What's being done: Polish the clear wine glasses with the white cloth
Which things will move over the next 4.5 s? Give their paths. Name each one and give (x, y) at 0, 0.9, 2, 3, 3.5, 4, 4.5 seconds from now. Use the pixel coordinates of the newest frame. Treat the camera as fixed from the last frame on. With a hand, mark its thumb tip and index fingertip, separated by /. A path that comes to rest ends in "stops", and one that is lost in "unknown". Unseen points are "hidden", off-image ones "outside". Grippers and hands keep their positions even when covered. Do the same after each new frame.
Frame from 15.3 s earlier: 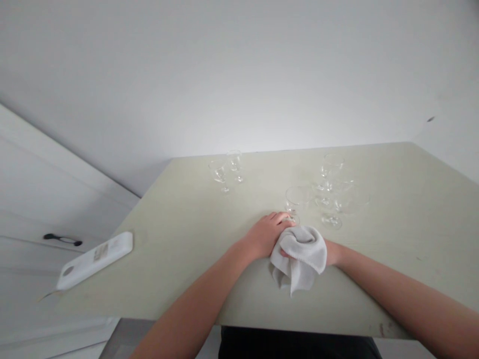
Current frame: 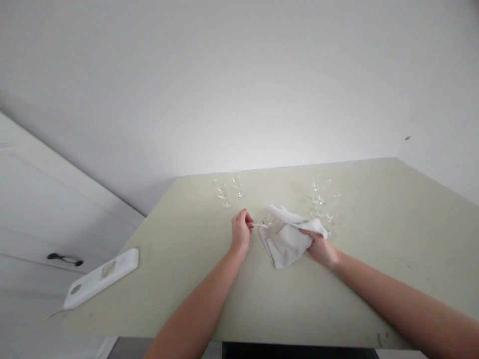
white cloth: (290, 237) (286, 230) (303, 264) (306, 267) stops
clear wine glass: (271, 225) (274, 226) (287, 240) stops
left hand: (247, 211)/(250, 223) (250, 211)/(251, 223) (264, 217)/(264, 235) (263, 227)/(265, 243) stops
right hand: (295, 227)/(289, 227) (297, 230)/(281, 213) (288, 247)/(293, 247) (287, 250)/(292, 254) (289, 259)/(285, 254) (287, 257)/(286, 255) unknown

